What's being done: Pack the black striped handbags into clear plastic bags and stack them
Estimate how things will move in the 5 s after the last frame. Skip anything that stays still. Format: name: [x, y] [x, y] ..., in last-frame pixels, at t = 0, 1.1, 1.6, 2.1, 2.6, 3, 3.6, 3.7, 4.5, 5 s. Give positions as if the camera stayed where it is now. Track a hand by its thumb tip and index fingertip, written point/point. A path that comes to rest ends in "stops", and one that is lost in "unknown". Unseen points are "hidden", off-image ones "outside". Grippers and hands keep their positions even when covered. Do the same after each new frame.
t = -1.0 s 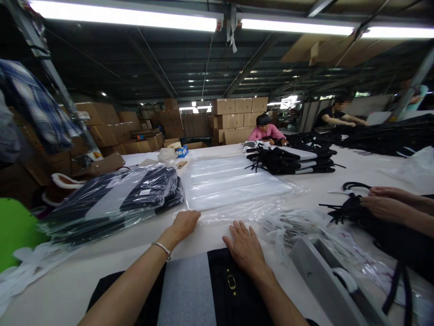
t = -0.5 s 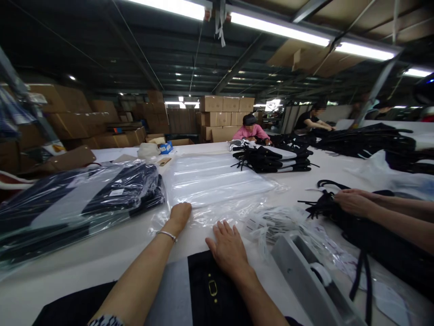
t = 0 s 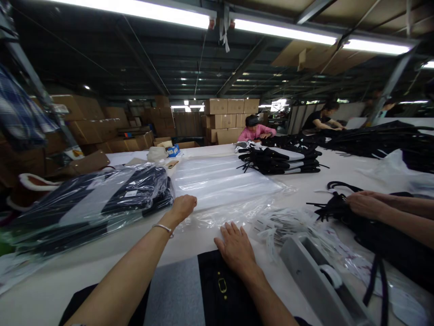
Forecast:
clear plastic bag: [224, 188] hidden outside hidden hidden [139, 271] [166, 271] [162, 281] [177, 262] [179, 268]

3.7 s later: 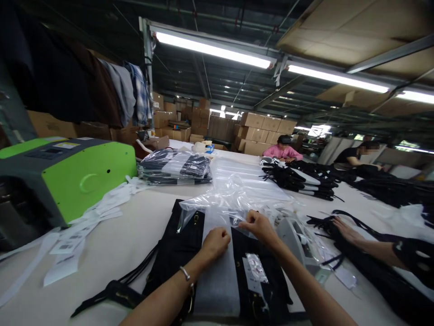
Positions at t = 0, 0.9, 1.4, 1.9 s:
left hand: [232, 235]/[231, 240] [232, 219]/[231, 217] [210, 211]/[213, 213] [163, 202]/[163, 204]
right hand: [240, 224]/[249, 225] [242, 222]/[242, 225] [260, 227]/[255, 227] [285, 229]/[285, 230]

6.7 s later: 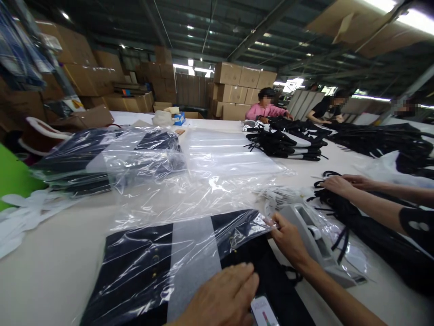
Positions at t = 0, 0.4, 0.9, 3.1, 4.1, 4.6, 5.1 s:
clear plastic bag: [186, 213] [186, 216] [201, 225] [200, 325] outside outside outside
black handbag with pale stripe: [195, 281] [197, 276] [199, 286] outside outside outside [189, 319]
left hand: [247, 306]/[252, 272] [259, 237]/[255, 216] [244, 301]/[253, 277] outside outside unknown
right hand: [266, 219]/[273, 230] [271, 243]/[280, 249] [287, 268]/[283, 254] outside outside unknown

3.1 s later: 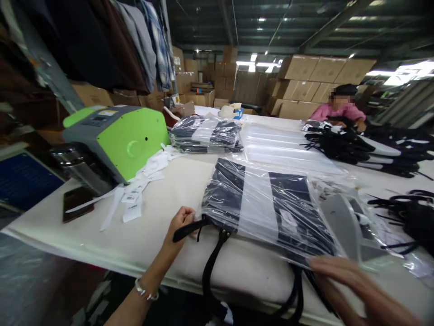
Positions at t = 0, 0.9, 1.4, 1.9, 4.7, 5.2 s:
clear plastic bag: [264, 199] [257, 209] [251, 216] [246, 231] [266, 230] [264, 241]
black handbag with pale stripe: [258, 206] [240, 215] [237, 220] [257, 213] [274, 206] [271, 200]
left hand: [195, 213]/[193, 216] [182, 223]/[185, 224] [181, 262]/[189, 261] unknown
right hand: [320, 286]/[310, 264] [204, 217]/[206, 220] unknown

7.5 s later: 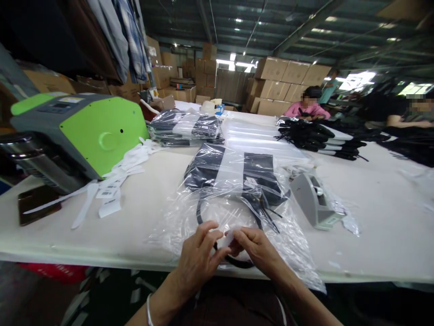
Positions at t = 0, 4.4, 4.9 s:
left hand: [227, 248]/[225, 236] [144, 240]/[151, 223] unknown
right hand: [232, 227]/[227, 241] [289, 225]/[300, 210] unknown

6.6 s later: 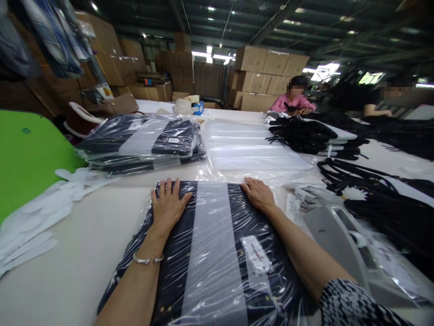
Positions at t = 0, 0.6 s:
clear plastic bag: [214, 263] [213, 298]
left hand: [189, 193]/[178, 179] [153, 278]/[151, 244]
right hand: [242, 184]/[245, 178] [275, 302]/[273, 254]

